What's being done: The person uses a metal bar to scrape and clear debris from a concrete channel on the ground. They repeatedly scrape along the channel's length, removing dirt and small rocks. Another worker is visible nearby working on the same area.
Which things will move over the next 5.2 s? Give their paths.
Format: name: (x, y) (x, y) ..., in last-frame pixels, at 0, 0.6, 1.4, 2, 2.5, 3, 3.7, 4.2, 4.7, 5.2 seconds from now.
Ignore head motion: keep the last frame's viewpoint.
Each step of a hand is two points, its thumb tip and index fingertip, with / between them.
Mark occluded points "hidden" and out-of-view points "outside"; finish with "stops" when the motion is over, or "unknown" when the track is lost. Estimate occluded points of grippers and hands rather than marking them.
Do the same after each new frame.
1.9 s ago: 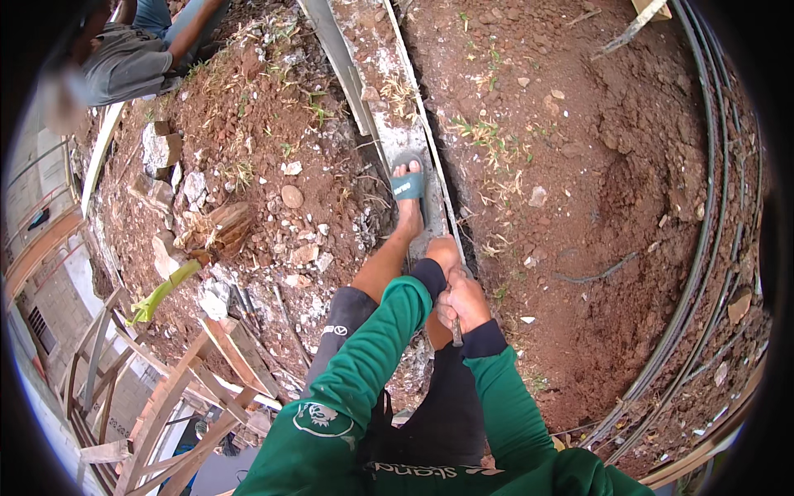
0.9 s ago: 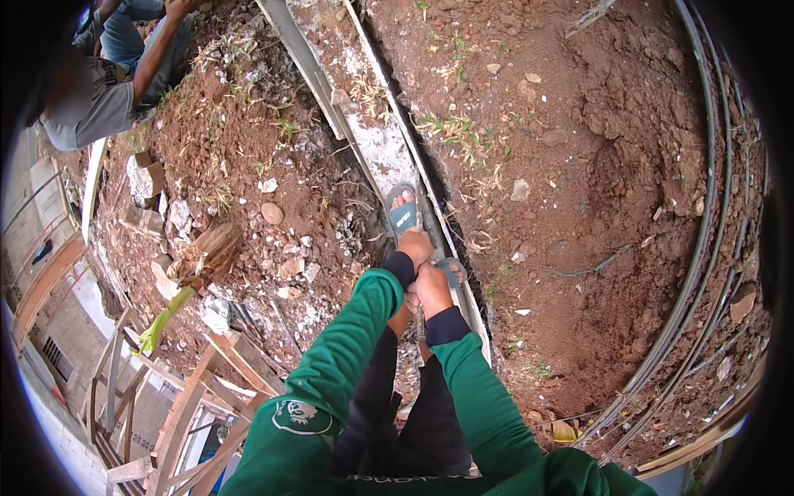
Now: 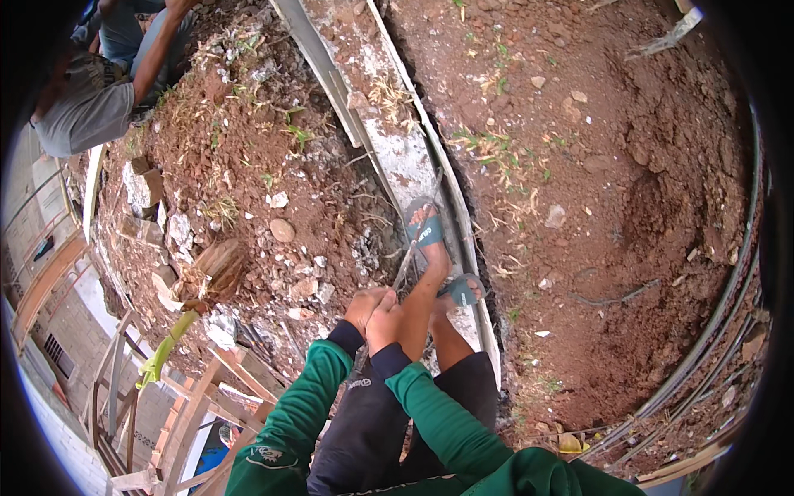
metal bar: (397, 285) (456, 285) (481, 249) (479, 228) (471, 216) (483, 214) (424, 244) (423, 231) (396, 263) (430, 233)
left hand: (388, 294)/(390, 297) (446, 274)/(455, 283) (490, 246)/(501, 255) (471, 218)/(484, 229) (499, 232)/(489, 237) (504, 218)/(501, 227) (444, 231)/(441, 233) (411, 209)/(421, 213) (413, 254)/(408, 276) (465, 226)/(473, 237)
right hand: (389, 289)/(380, 297) (452, 273)/(443, 280) (489, 244)/(478, 257) (528, 267)/(507, 274) (530, 238)/(512, 252) (556, 235)/(538, 234) (396, 283)/(395, 286) (375, 250)/(382, 247) (332, 339)/(355, 330) (416, 298)/(428, 312)

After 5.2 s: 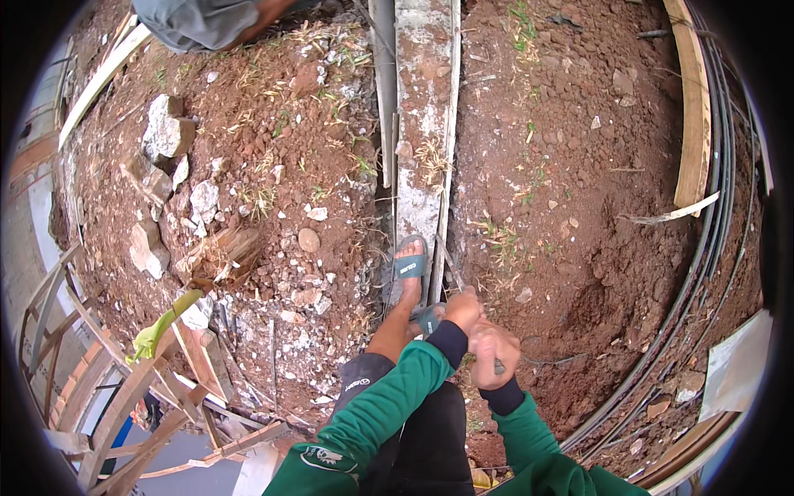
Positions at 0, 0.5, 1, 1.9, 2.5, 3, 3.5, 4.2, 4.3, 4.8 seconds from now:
metal bar: (463, 291) (459, 247) (401, 215) (407, 160) (399, 151) (354, 175) (365, 168) (362, 158) (391, 146) (435, 144)
left hand: (470, 287)/(474, 297) (478, 234)/(490, 256) (405, 190)/(414, 204) (426, 162)/(438, 169) (415, 151)/(421, 156) (377, 162)/(379, 163) (381, 161)/(380, 170) (381, 152)/(387, 156) (409, 150)/(412, 157) (460, 157)/(474, 176)
right hand: (482, 339)/(477, 347) (510, 377)/(496, 366) (378, 248)/(379, 252) (392, 155)/(399, 170) (389, 153)/(395, 163) (315, 195)/(330, 200) (311, 169)/(324, 178) (326, 155)/(337, 166) (364, 133)/(369, 150) (430, 185)/(438, 207)

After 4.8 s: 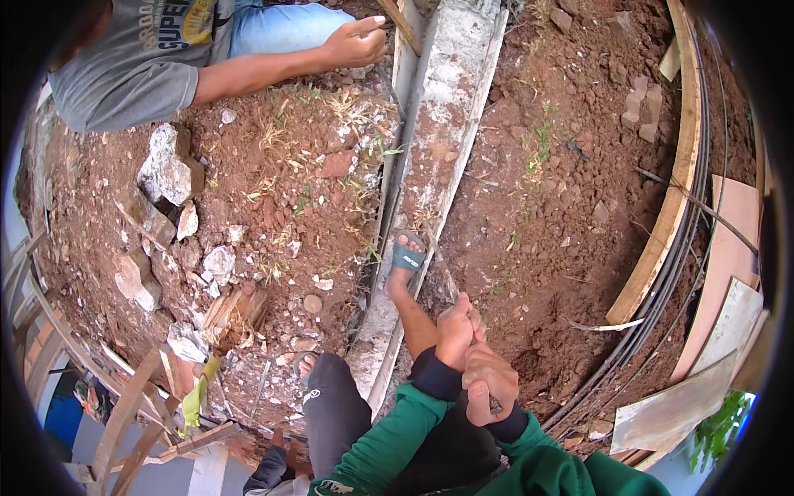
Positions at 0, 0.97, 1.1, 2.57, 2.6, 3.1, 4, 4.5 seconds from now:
metal bar: (458, 304) (397, 380) (356, 415) outside outside outside outside outside
left hand: (464, 291)/(470, 307) (415, 347)/(429, 361) (387, 366)/(408, 376) (374, 425)/(384, 421) (377, 426)/(386, 422) (374, 439)/(384, 433) (372, 429)/(379, 425) (375, 451)/(380, 448)
right hand: (471, 380)/(468, 382) (410, 459)/(415, 454) (387, 485)/(396, 475) outside outside outside outside outside

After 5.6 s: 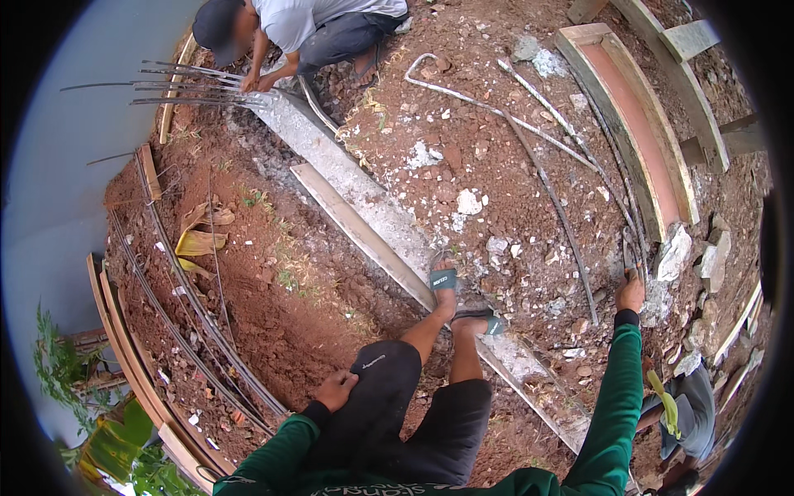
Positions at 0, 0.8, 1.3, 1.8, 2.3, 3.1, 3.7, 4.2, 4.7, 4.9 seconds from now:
pincers with orange and black handles: (633, 258) (458, 282) (293, 220) (282, 167) (313, 136) (323, 135) (327, 136) stops
left hand: (355, 377)/(352, 379) (390, 306)/(372, 273) (320, 266)/(329, 283) (310, 201)/(320, 215) (331, 161)/(337, 172) (332, 161)/(332, 166) (333, 141)/(334, 166) (324, 156)/(324, 164) (326, 153)/(317, 161) (327, 151)/(316, 159)
right hand: (623, 277)/(629, 269) (504, 334)/(508, 353) (336, 244)/(354, 251) (324, 169)/(339, 164) (341, 127)/(348, 129) (345, 131)/(350, 135) (334, 151)/(333, 160) (326, 156)/(326, 161) (334, 152)/(333, 157) (334, 152)/(333, 157)

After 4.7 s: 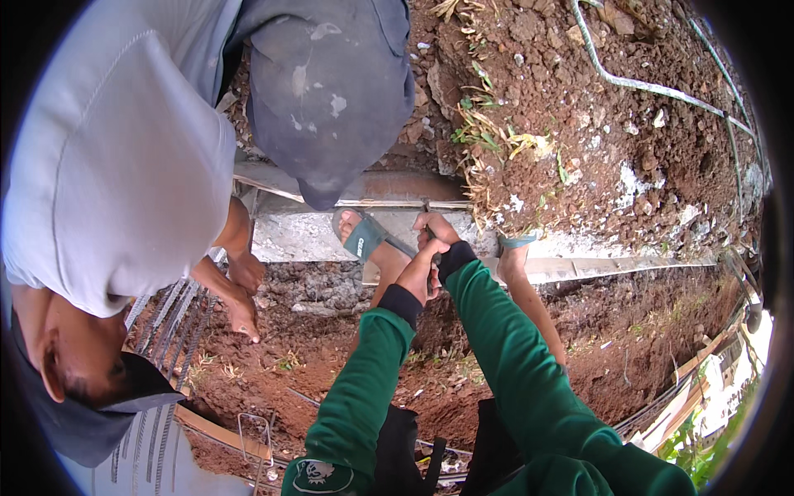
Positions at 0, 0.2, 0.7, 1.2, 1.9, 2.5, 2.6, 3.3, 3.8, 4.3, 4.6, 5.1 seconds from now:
pincers with orange and black handles: (428, 226) (426, 226) (426, 229) (429, 225) (427, 224) (431, 222) (425, 223) (427, 223) (432, 222) (450, 251) (490, 286) (609, 297)
left hand: (446, 247)/(437, 264) (444, 243)/(432, 264) (441, 240)/(433, 258) (444, 242)/(441, 259) (439, 238)/(435, 259) (429, 254)/(432, 264) (426, 255)/(426, 264) (421, 261)/(418, 266) (431, 265)/(426, 267) (433, 288)/(426, 284) (476, 326)/(469, 330) (544, 330)/(531, 316)
right hand: (416, 219)/(422, 225) (415, 217)/(418, 224) (416, 220)/(416, 228) (419, 213)/(415, 210) (415, 221)/(408, 217) (428, 244)/(432, 243) (429, 238)/(435, 242) (429, 235)/(430, 241) (432, 239)/(433, 242) (459, 274)/(462, 283) (500, 309)/(503, 317) (640, 337)/(637, 349)

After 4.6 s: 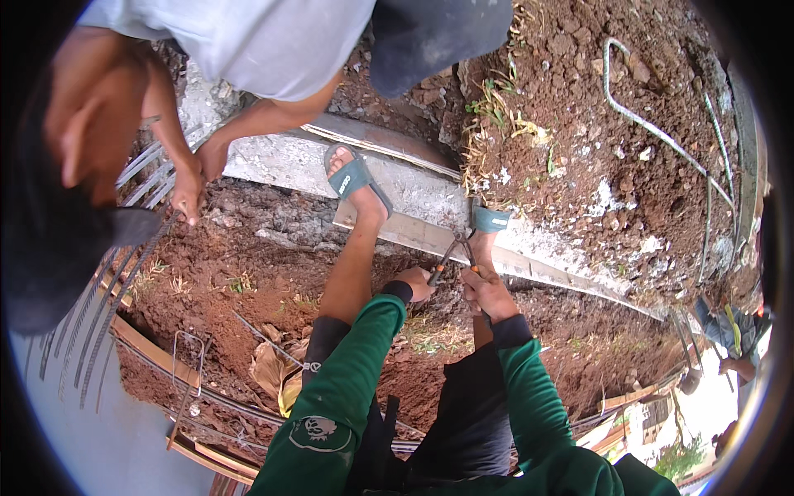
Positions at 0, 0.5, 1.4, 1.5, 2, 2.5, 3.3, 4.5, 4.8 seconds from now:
pincers with orange and black handles: (458, 252) (567, 280) (649, 344) (650, 350) hidden hidden hidden hidden hidden
left hand: (434, 289)/(426, 291) (502, 300)/(491, 286) (392, 331)/(364, 299) (413, 340)/(381, 304) (470, 314)/(480, 319) (442, 332)/(417, 320) (497, 263)/(466, 260) (444, 310)/(438, 318) (469, 324)/(463, 334)
right hand: (466, 270)/(466, 279) (591, 318)/(586, 330) (655, 358)/(646, 359) (660, 359)/(652, 363) (667, 342)/(664, 340) (624, 343)/(617, 340) (537, 391)/(535, 385) (552, 372)/(544, 366) (558, 372)/(549, 366)

